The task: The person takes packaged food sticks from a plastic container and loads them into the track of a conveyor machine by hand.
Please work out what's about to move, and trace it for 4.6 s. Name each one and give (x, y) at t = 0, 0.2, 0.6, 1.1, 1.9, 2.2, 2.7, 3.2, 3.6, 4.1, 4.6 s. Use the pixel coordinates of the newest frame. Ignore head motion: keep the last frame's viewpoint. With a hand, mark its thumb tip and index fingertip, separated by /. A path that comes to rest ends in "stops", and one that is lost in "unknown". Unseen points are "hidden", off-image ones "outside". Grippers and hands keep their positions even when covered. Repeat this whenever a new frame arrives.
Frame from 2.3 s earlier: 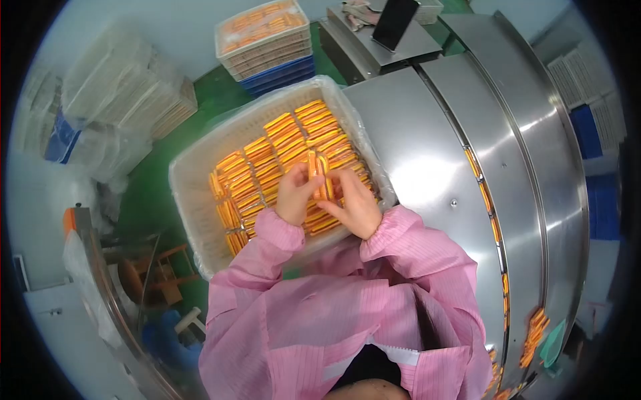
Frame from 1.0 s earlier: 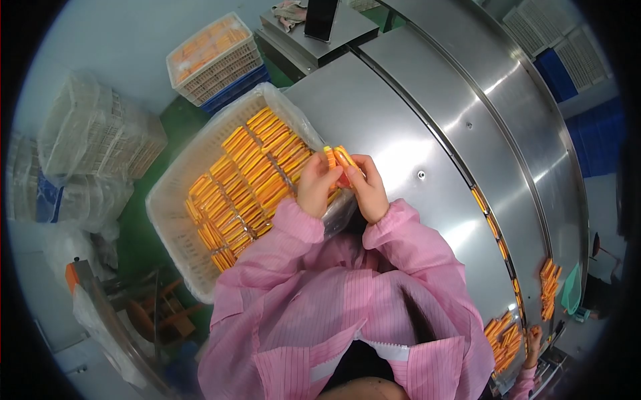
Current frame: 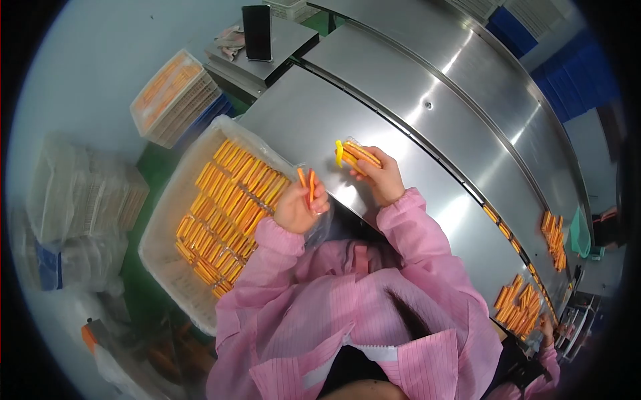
bunch of orange and yellow food sticks: (361, 155) (366, 165) (372, 177) (448, 161) (442, 155) (511, 237) (511, 237) (511, 237) (511, 237) (511, 237) hidden
small bundle of orange and yellow food sticks: (306, 183) (308, 178) (355, 184) (377, 225) (388, 219) (414, 232) (437, 270) (413, 259) (388, 222) (374, 133) (315, 173)
left hand: (307, 186)/(315, 182) (320, 181)/(319, 175) (351, 185)/(346, 180) (362, 223)/(363, 217) (364, 210)/(372, 205) (381, 214)/(388, 213) (393, 222)/(397, 216) (376, 242)/(397, 223) (358, 211)/(369, 208) (260, 219)/(266, 203) (177, 261)/(177, 258)
right hand: (360, 161)/(357, 150) (365, 171)/(360, 161) (370, 186)/(371, 168) (443, 171)/(445, 159) (444, 149)/(443, 155) (435, 182)/(436, 173) (390, 224)/(395, 217) (383, 222)/(379, 207) (379, 207)/(380, 203) (394, 119)/(392, 116) (404, 116)/(414, 111)

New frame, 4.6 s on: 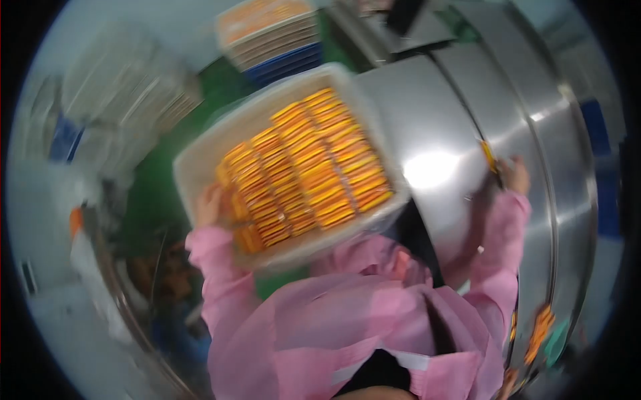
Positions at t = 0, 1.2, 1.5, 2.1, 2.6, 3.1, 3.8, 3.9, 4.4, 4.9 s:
pair of wrapped orange food sticks: hidden (226, 177) (219, 171) (309, 180) (306, 180) (330, 178) (502, 169) stops
wrapped yellow food stick: hidden hidden (223, 176) (323, 179) (353, 169) (363, 182) (513, 179) (512, 177) (518, 167) (466, 203)
left hand: (217, 189)/(218, 186) (217, 166)/(214, 174) (213, 174)/(214, 174) (311, 176)/(314, 173) (302, 173)/(302, 166) (312, 169)/(322, 164) (227, 177)/(223, 178) (224, 178)/(221, 179) (346, 176)/(352, 169) (445, 203)/(450, 197)
right hand: (500, 160)/(508, 159) (436, 185)/(435, 177) (404, 192)/(401, 184) (324, 190)/(323, 173) (346, 177)/(346, 158) (352, 190)/(353, 180) (508, 179)/(509, 177) (508, 177)/(509, 175) (516, 169)/(517, 163) (464, 208)/(469, 204)

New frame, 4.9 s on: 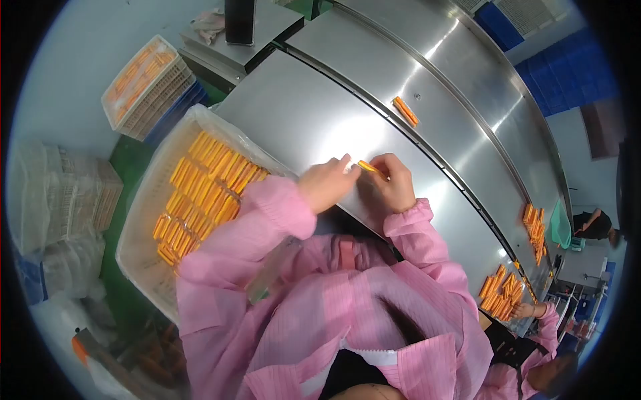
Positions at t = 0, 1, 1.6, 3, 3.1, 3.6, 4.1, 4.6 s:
wrapped yellow food stick: (370, 168) (349, 160) (357, 156) (379, 164) (379, 164) (371, 162) stops
wrapped orange food stick: hidden hidden (163, 249) (380, 188) (383, 180) (373, 164) (367, 163) (367, 167)
left hand: (348, 180)/(350, 171) (162, 253)/(160, 252) (167, 247)/(165, 256) (366, 187)/(367, 177) (359, 173)/(362, 164) (349, 152)/(355, 144) (348, 156)/(349, 148) (351, 163)/(353, 155)
right hand: (373, 173)/(376, 167) (363, 162)/(361, 157) (369, 159)/(372, 156) (382, 202)/(387, 191) (387, 193)/(390, 186) (375, 173)/(380, 167) (378, 177)/(375, 171) (376, 172)/(377, 163)

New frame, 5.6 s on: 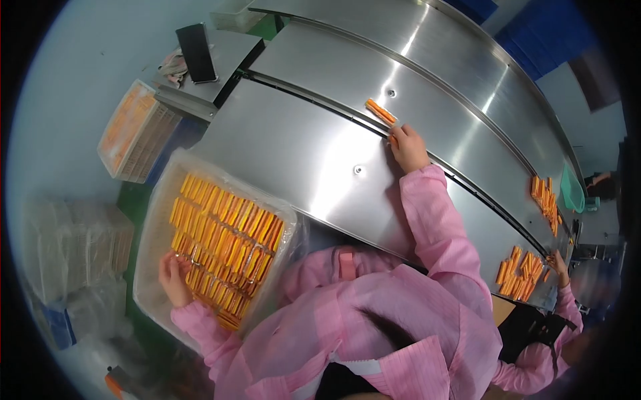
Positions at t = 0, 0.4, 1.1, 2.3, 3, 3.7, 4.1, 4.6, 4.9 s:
pair of wrapped orange food sticks: (381, 112) (381, 112) (371, 120) (398, 265) (398, 265) (398, 265) (398, 265) (398, 265) hidden
wrapped yellow food stick: (392, 140) (436, 155) (381, 275) (381, 275) (381, 275) hidden hidden hidden hidden
wrapped orange food stick: (391, 143) (427, 160) (464, 187) hidden hidden hidden hidden hidden hidden
handful of wrapped orange and yellow food sticks: hidden hidden hidden (205, 303) (202, 303) (200, 308) (187, 283) (211, 272) (281, 182)
left hand: (172, 259)/(173, 252) (177, 255)/(178, 249) (155, 289)/(155, 284) (206, 301)/(198, 295) (204, 299)/(200, 294) (198, 304)/(193, 300) (180, 280)/(179, 279) (189, 256)/(202, 256) (217, 318)/(209, 305)
right hand: (395, 140)/(394, 135) (433, 167)/(429, 162) (381, 130)/(381, 126) (335, 198)/(328, 197) (343, 209)/(336, 208) (340, 207)/(333, 206) (250, 255)/(227, 238) (242, 270)/(216, 242) (333, 173)/(325, 136)

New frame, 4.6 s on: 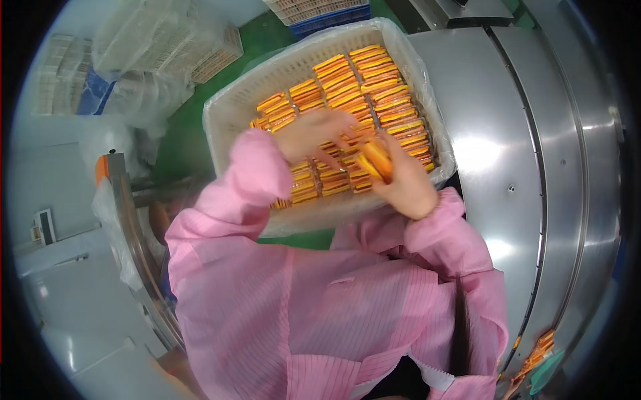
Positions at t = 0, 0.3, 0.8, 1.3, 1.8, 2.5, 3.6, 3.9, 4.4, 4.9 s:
handful of wrapped orange and yellow food sticks: (376, 160) (534, 169) (559, 172) (565, 176) (564, 173) (536, 292) stops
handful of wrapped orange and yellow food sticks: hidden hidden hidden hidden hidden hidden (259, 187) (303, 187) (412, 163) (528, 134)
left hand: (349, 120)/(354, 130) (275, 184)/(277, 167) (281, 191)/(279, 176) (280, 188)/(278, 176) (272, 184)/(271, 175) (272, 187)/(274, 176) (249, 166)/(251, 162) (307, 157)/(312, 147) (269, 170)/(269, 163) (284, 182)/(278, 173)
right hand: (380, 177)/(384, 131) (517, 179)/(533, 148) (546, 170)/(555, 161) (547, 178)/(554, 171) (545, 173)/(552, 169) (543, 188)/(552, 184) (453, 190)/(460, 163) (318, 193)/(314, 140) (394, 183)/(398, 150) (518, 138)/(531, 139)

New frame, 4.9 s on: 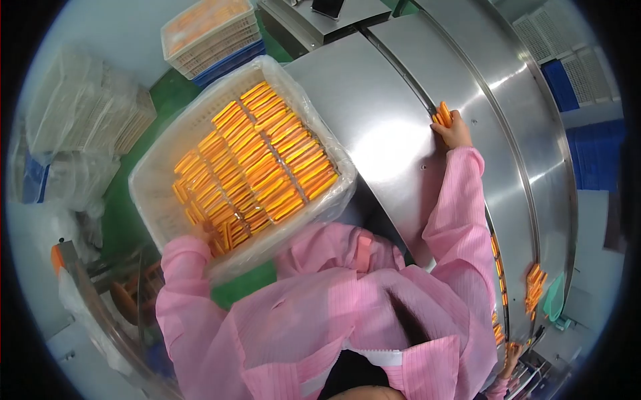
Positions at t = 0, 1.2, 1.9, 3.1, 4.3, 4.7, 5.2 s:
handful of wrapped orange and yellow food sticks: (442, 116) (455, 177) (455, 177) hidden hidden hidden hidden
handful of wrapped orange and yellow food sticks: (214, 240) (249, 209) (455, 116) (484, 271) stops
left hand: (217, 236)/(209, 229) (235, 202)/(235, 197) (222, 238)/(215, 230) (210, 246)/(203, 228) (200, 238)/(199, 232) (204, 244)/(202, 233) (212, 245)/(208, 228)
right hand: (432, 123)/(447, 118) (264, 216)/(253, 181) (449, 123)/(458, 109) (510, 192)/(509, 192) (515, 245)/(516, 245) (462, 183)/(461, 176) (405, 185)/(403, 179)

